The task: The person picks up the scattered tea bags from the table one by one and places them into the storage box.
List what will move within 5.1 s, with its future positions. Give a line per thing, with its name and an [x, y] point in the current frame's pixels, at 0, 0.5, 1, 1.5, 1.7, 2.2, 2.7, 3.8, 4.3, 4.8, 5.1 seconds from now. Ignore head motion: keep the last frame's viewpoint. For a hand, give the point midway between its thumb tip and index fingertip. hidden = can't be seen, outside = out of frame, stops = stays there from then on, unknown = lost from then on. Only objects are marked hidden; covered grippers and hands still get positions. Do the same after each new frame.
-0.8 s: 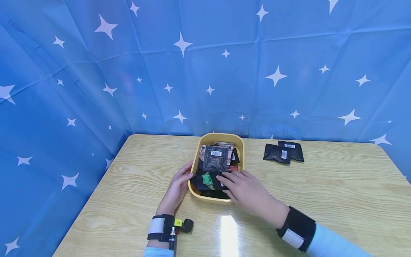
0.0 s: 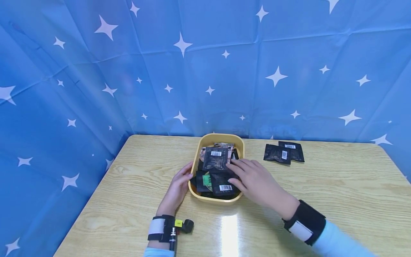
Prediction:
black tea bag packet with barcode: [277, 153] [277, 153] [272, 153] [273, 153] [277, 149] [279, 145] [262, 136] [221, 145] [219, 151] [221, 151] [222, 153]
right hand: [227, 172] [254, 156] [271, 156] [276, 155] [278, 150] [284, 146] [266, 138] [224, 148] [219, 153] [225, 147] [241, 140]

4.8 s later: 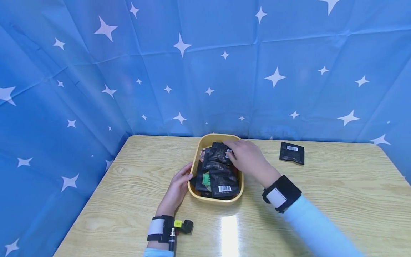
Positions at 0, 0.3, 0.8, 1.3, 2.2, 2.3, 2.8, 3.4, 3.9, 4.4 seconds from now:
black tea bag packet with barcode: [292, 153] [292, 153] [285, 149] [288, 151] [279, 144] [275, 141] [243, 133] [221, 147] stops
right hand: [224, 148] [240, 140] [274, 145] [283, 153] [281, 143] [276, 142] [247, 135] [222, 149] [221, 150] [230, 155]

